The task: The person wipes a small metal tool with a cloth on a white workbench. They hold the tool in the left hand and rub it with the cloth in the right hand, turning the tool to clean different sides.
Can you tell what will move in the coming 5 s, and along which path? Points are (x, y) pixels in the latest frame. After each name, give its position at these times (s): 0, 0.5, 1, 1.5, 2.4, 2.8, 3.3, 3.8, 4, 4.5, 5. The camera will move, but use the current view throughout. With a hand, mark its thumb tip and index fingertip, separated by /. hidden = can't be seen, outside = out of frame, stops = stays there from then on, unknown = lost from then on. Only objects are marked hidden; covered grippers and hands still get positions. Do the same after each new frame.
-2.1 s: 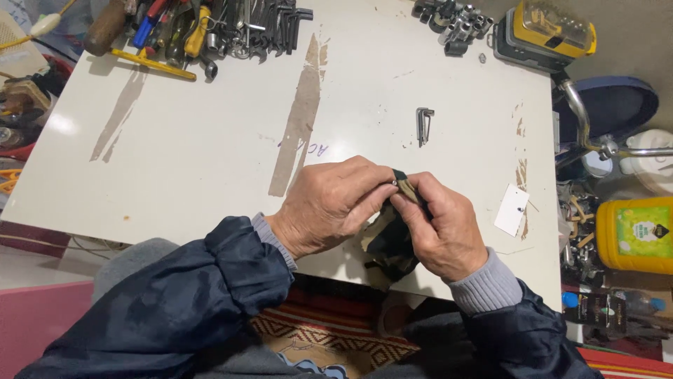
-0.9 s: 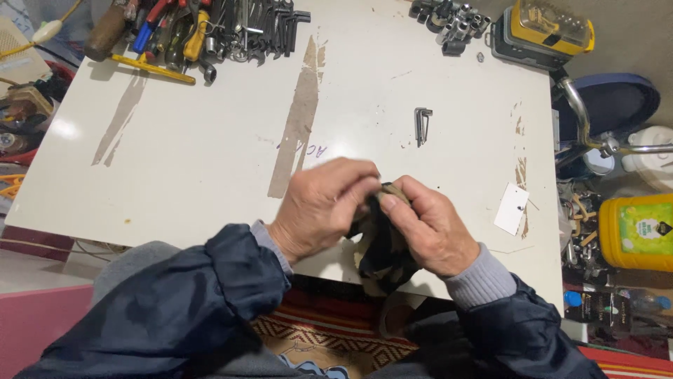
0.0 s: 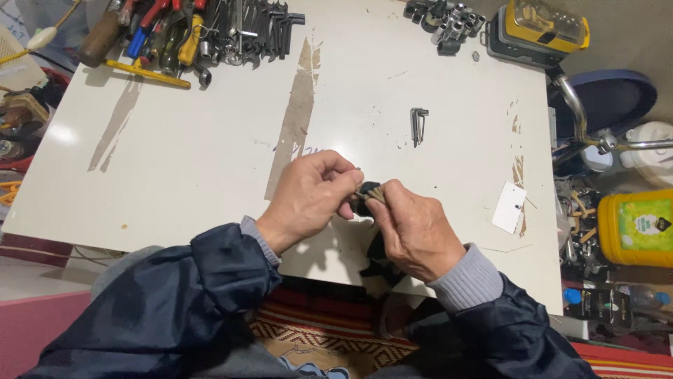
metal hex key: (359, 193) (354, 196) (360, 188) (370, 187) (367, 188) (371, 190) (373, 187) (372, 189) (371, 192) (376, 190) (378, 192)
left hand: (358, 175)/(358, 178) (357, 185)/(356, 188) (357, 169)/(362, 171) (369, 169)/(376, 164) (362, 181)/(369, 190) (355, 180)/(366, 186) (360, 175)/(369, 182) (361, 176)/(372, 183) (356, 182)/(366, 190) (366, 187)/(373, 187) (365, 184)/(371, 190)
right hand: (368, 206)/(381, 212) (369, 206)/(375, 214) (376, 203)/(384, 209) (391, 192)/(386, 211) (382, 195)/(391, 205) (391, 195)/(396, 207) (393, 195)/(398, 208) (386, 196)/(397, 210) (390, 198)/(402, 214) (401, 178)/(397, 149) (396, 195)/(395, 202)

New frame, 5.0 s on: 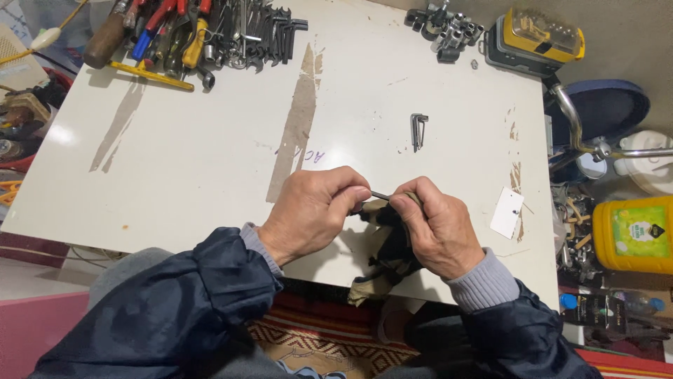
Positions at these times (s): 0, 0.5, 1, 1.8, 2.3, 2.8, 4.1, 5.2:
camouflage cloth: (389, 244) (394, 229) (398, 231) (391, 236) (386, 228) (389, 235) (386, 237) (383, 245)
left hand: (366, 187)/(372, 192) (376, 198)/(385, 205) (379, 190)/(388, 187) (369, 192)/(377, 198) (368, 198)/(370, 205) (367, 200)/(375, 209) (369, 189)/(372, 199) (369, 204)/(370, 210)
right hand: (396, 198)/(395, 204) (429, 168)/(407, 164) (428, 169)/(404, 174) (401, 177)/(396, 183) (385, 186)/(377, 183) (388, 203)/(387, 192) (386, 198)/(388, 199) (383, 212)/(379, 207)

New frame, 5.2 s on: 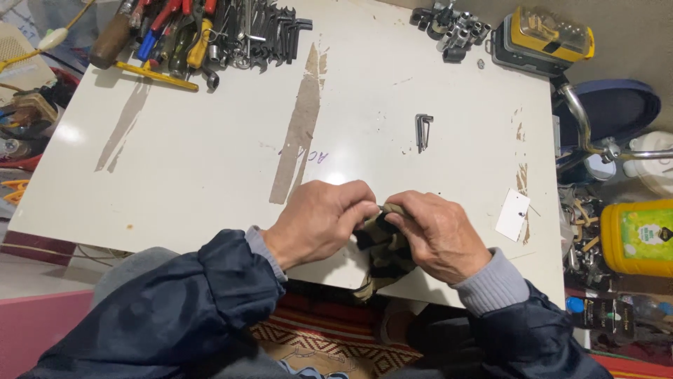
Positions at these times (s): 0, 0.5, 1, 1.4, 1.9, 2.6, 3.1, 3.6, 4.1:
camouflage cloth: (387, 246) (388, 247) (390, 246) (386, 244) (375, 242) (374, 213) (392, 212) (403, 208) (390, 215)
metal hex key: (380, 206) (379, 205) (382, 199) (374, 202) (368, 178) (377, 192) (379, 195) stops
left hand: (373, 206)/(374, 212) (367, 202)/(371, 213) (372, 198)/(376, 199) (359, 199)/(364, 210) (387, 192)/(391, 175) (378, 200)/(378, 215) (377, 203)/(384, 212) (375, 209)/(380, 218) (381, 206)/(386, 221)
right hand: (387, 214)/(383, 209) (393, 212)/(389, 208) (400, 200)/(396, 208) (381, 206)/(386, 207) (384, 179)/(379, 200) (382, 190)/(374, 169) (403, 180)/(395, 164) (419, 162)/(417, 146) (391, 178)/(389, 164)

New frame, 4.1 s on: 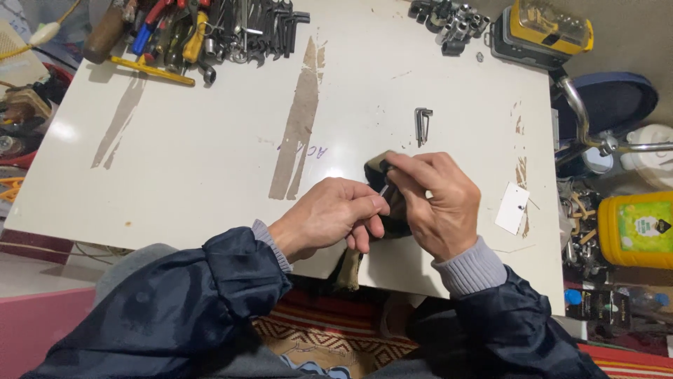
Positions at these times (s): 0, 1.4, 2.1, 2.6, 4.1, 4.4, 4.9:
camouflage cloth: (391, 208) (393, 212) (396, 211) (398, 203) (390, 215) (396, 217) (406, 208)
metal hex key: (384, 189) (385, 177) (389, 178) (382, 169) (386, 186) (391, 187) (377, 152)
left hand: (382, 199)/(387, 215) (373, 193)/(385, 201) (380, 190)/(392, 202) (376, 185)/(385, 187) (378, 197)/(387, 197) (379, 199)/(388, 200) (365, 172)/(374, 171)
right hand: (392, 171)/(390, 157) (390, 168)/(409, 170) (399, 170)/(416, 156) (418, 163)/(429, 151) (405, 175)/(399, 146) (407, 179)/(399, 163) (427, 168)/(424, 156)

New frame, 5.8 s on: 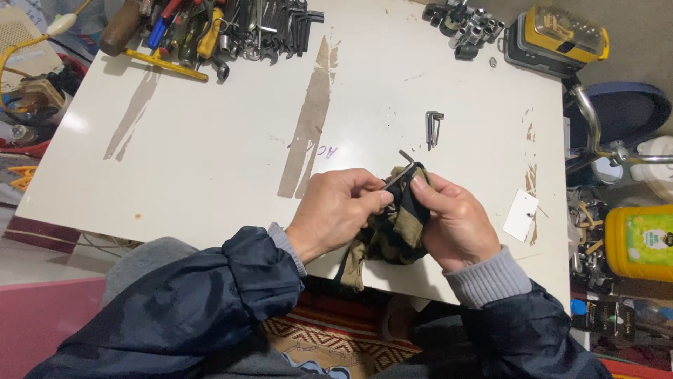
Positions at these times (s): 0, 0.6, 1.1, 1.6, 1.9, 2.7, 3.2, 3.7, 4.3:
camouflage cloth: (397, 223) (397, 225) (399, 223) (387, 235) (379, 236) (393, 236) (398, 241) (442, 197) (415, 213)
metal hex key: (397, 177) (402, 188) (393, 190) hidden hidden hidden (388, 181) (376, 160) (367, 161)
left hand: (387, 195)/(385, 187) (390, 168)/(389, 146) (386, 186)/(389, 184) (379, 195)/(379, 198) (372, 182)/(375, 189) (390, 191)/(398, 187) (377, 170)/(372, 171) (345, 152)/(350, 153) (339, 155)/(343, 150)
right hand: (405, 175)/(396, 177) (406, 182)/(398, 180) (422, 172)/(410, 168) (390, 201)/(381, 188) (383, 208)/(384, 194) (394, 204)/(387, 181) (403, 206)/(402, 181) (493, 157)/(499, 142) (420, 213)/(420, 188)

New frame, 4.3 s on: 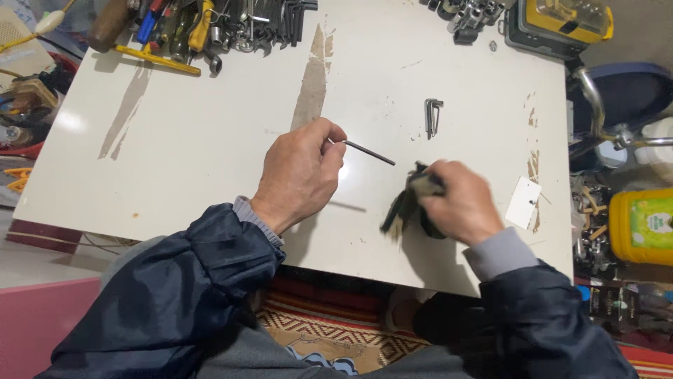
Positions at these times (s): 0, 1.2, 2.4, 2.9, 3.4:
camouflage cloth: (416, 202) (391, 209) (390, 202) (385, 220) (389, 219)
metal hex key: (366, 151) hidden hidden hidden (351, 148)
left hand: (337, 145)/(342, 140) (346, 176)/(357, 181) (330, 157)/(337, 153) (344, 138)/(362, 155) (353, 144)/(360, 145)
right hand: (422, 202)/(422, 177) (367, 207)/(349, 161) (377, 172)/(377, 169) (376, 194)/(378, 186) (377, 192)/(379, 182)

